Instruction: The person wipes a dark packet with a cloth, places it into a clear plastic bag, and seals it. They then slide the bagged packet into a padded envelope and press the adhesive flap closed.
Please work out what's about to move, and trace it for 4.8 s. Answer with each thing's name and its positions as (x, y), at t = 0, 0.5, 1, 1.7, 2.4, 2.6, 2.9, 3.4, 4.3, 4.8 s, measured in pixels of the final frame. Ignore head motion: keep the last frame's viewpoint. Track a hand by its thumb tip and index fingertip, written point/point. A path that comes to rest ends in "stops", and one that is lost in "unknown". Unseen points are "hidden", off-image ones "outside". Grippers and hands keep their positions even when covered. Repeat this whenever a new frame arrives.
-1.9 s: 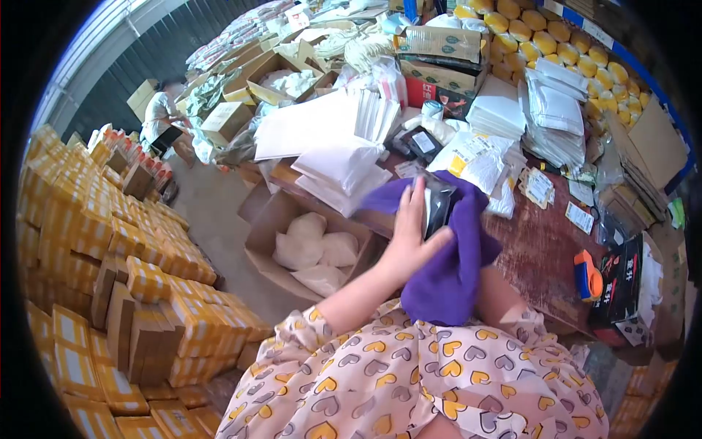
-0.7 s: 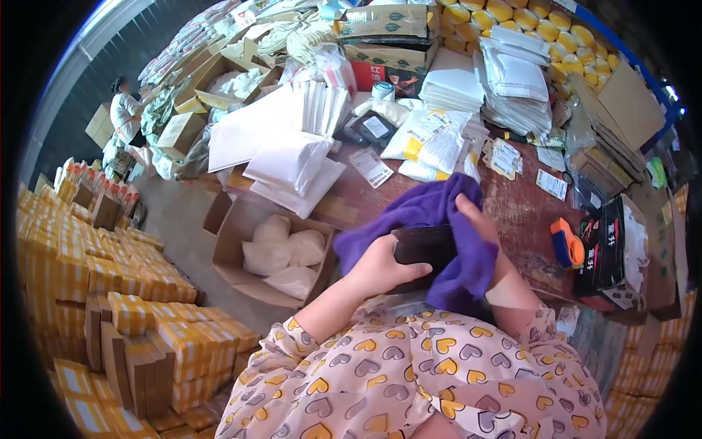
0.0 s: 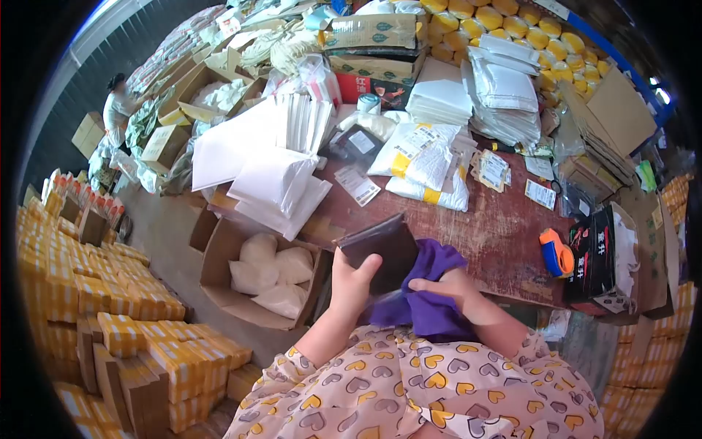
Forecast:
purple cloth: (430, 291) (442, 226) (276, 77) (284, 120) stops
dark packet: (380, 252) (266, 259) (239, 254) (242, 231) (258, 173) (263, 160) stops
clear plastic zip bag: hidden hidden hidden hidden hidden hidden hidden (331, 79) (327, 76) (328, 61)
left hand: (379, 255)/(365, 234) (244, 257)/(264, 248) (226, 263)/(241, 248) (229, 237)/(243, 226) unknown
right hand: (418, 280)/(418, 266) (446, 227)/(441, 181) (228, 44)/(239, 44) (320, 84)/(321, 87) (334, 75)/(335, 75) (334, 73)/(337, 73) (343, 81)/(344, 80) (342, 81)/(344, 82) (339, 72)/(345, 73) (345, 32)/(341, 34)

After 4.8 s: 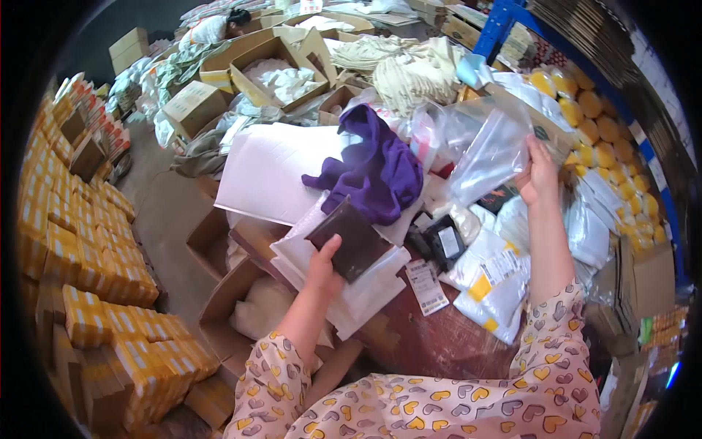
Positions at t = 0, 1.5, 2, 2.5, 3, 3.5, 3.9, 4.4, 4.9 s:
dark packet: (350, 240) (461, 370) (446, 348) (462, 358) stops
clear plastic zip bag: (489, 156) (474, 376) (506, 391) (494, 399) (481, 397) (467, 397) (466, 407) (473, 392) (435, 383)
left hand: (338, 239)/(344, 228) (452, 362)/(465, 353) (443, 341)/(435, 331) (497, 399)/(490, 393) (489, 384)/(486, 387) (486, 386)/(475, 392) (485, 394)/(475, 398) (476, 389)/(467, 389) (412, 392)/(414, 387)
right hand: (531, 138)/(525, 136) (489, 388)/(486, 387) (529, 381)/(529, 376) (488, 394)/(490, 394) (483, 399)/(489, 394) (479, 401)/(484, 396) (482, 395)/(485, 394) (490, 383)/(496, 384) (472, 382)/(478, 379)

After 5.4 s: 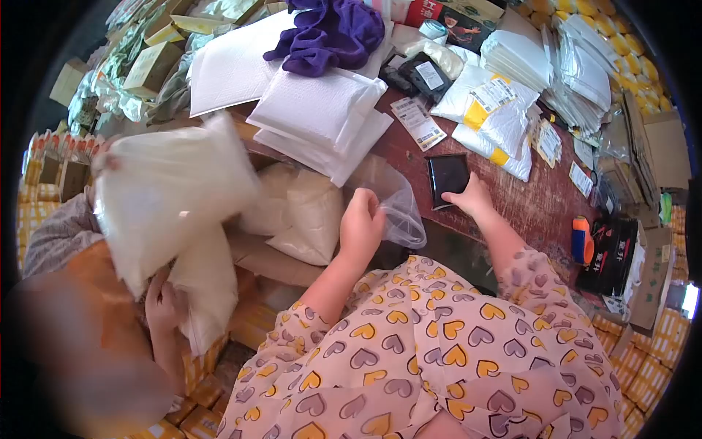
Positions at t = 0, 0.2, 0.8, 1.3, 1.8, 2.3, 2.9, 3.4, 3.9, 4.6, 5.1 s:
dark packet: (449, 180) (446, 178) (491, 249) (509, 237) (493, 214) (449, 175) (439, 200) (454, 195) (442, 187) (439, 185) (432, 183)
clear plastic zip bag: (389, 202) (388, 202) (452, 199) (472, 173) (509, 133) (445, 151) (438, 190) (456, 190) (448, 176) (435, 176) (431, 174)
left hand: (378, 208)/(373, 206) (372, 205)/(374, 199) (450, 177)/(446, 167) (508, 208)/(506, 202) (491, 229)/(496, 220) (437, 181)/(445, 175) (428, 222)/(415, 200) (427, 180)/(422, 179) (431, 144)/(425, 144) (425, 161)/(423, 149) (421, 152)/(421, 153)
right hand: (448, 198)/(476, 174) (445, 188)/(458, 184) (510, 262)/(504, 230) (515, 259)/(526, 225) (506, 229)/(520, 180) (475, 195)/(482, 159) (463, 196)/(462, 205) (493, 179)/(492, 194) (474, 167)/(485, 136) (456, 178)/(459, 176) (436, 164)/(442, 154)

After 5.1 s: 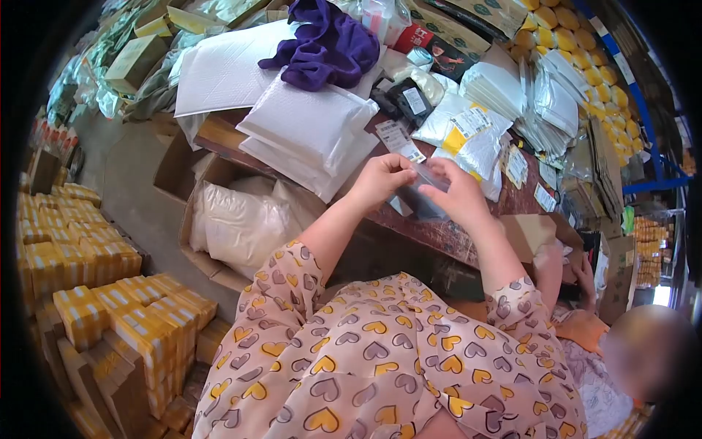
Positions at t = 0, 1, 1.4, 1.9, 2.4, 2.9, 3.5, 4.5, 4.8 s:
dark packet: (423, 201) (421, 198) (419, 195) (416, 203) (417, 207) (411, 211) (398, 188) (422, 186) (423, 187)
clear plastic zip bag: (422, 193) (420, 192) (420, 188) (413, 196) (415, 201) (410, 202) (393, 201) (421, 199) (422, 201)
left hand: (414, 173)/(414, 173) (405, 170)/(403, 171) (392, 158)/(392, 161) (399, 166)/(399, 166) (401, 168)/(400, 168) (401, 166)/(400, 168) (390, 174)/(390, 174) (417, 212)/(416, 211) (410, 236)/(416, 232)
right hand: (430, 184)/(434, 175) (431, 180)/(434, 178) (507, 204)/(509, 198) (413, 173)/(416, 169) (410, 173)/(413, 171) (418, 184)/(422, 184) (443, 237)/(455, 217) (469, 164)/(466, 161) (563, 84)/(570, 77)

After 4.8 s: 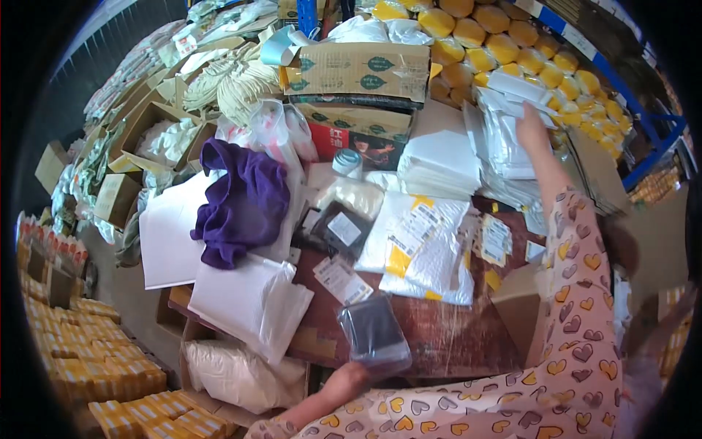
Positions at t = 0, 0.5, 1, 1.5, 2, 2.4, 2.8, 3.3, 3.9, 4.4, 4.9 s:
dark packet: (371, 325) (371, 325) (371, 325) (371, 325) (371, 325) (371, 325) (371, 325) (371, 325) (371, 325) (371, 324) (394, 348)
clear plastic zip bag: (374, 334) (374, 334) (374, 334) (374, 334) (374, 334) (374, 334) (374, 334) (374, 334) (374, 334) (372, 336) (391, 358)
white padded envelope: (518, 92) (541, 66) (472, 307) outside outside outside outside outside outside outside (292, 426)
left hand: (363, 380)/(369, 376) (365, 372)/(372, 368) (311, 379)/(323, 355) (294, 433)/(303, 424) (272, 419)/(277, 410) (273, 427)/(281, 414) outside/(288, 426) (265, 426)/(275, 421) (260, 403)/(274, 403) (294, 413)/(299, 407) (293, 376)/(295, 370)
right hand: (517, 116)/(522, 101) (552, 89)/(552, 78) (615, 228)/(625, 160) (353, 409)/(357, 389) (338, 424)/(339, 413) outside/(275, 427) outside/(275, 433) outside/(270, 434) (328, 438)/(333, 432) (378, 325)/(400, 316) (405, 361)/(395, 355)

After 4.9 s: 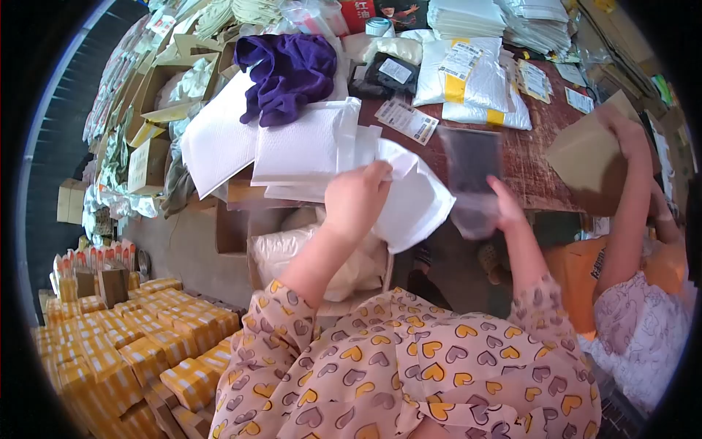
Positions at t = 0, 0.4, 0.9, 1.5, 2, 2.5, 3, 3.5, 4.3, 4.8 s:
dark packet: (474, 164) (503, 230) (481, 231) (457, 219) (443, 209) hidden hidden hidden hidden hidden
clear plastic zip bag: (473, 181) (497, 246) (465, 259) (451, 240) (452, 220) (449, 144) (460, 205) hidden hidden hidden
white padded envelope: (408, 198) (454, 193) (465, 161) (443, 170) (428, 181) (449, 159) (450, 166) (449, 166) (449, 170) (448, 171)
white adhesive liner strip: hidden hidden hidden hidden hidden hidden hidden hidden (466, 210) (433, 213)
left hand: (386, 183)/(387, 175) (461, 172)/(462, 166) (459, 232)/(473, 222) (441, 196)/(443, 190) (418, 196)/(429, 198) (392, 132)/(398, 140) (426, 197)/(425, 204) (442, 216)/(449, 202) (419, 208)/(424, 212) (421, 209)/(424, 212)
right hand: (487, 181)/(475, 182) (513, 252)/(517, 223) (481, 226)/(491, 203) (473, 208)/(484, 189) (473, 195)/(465, 192) (503, 144)/(498, 142) (493, 185)/(491, 189) (464, 216)/(466, 208) (433, 217)/(432, 212) (441, 224)/(441, 219)

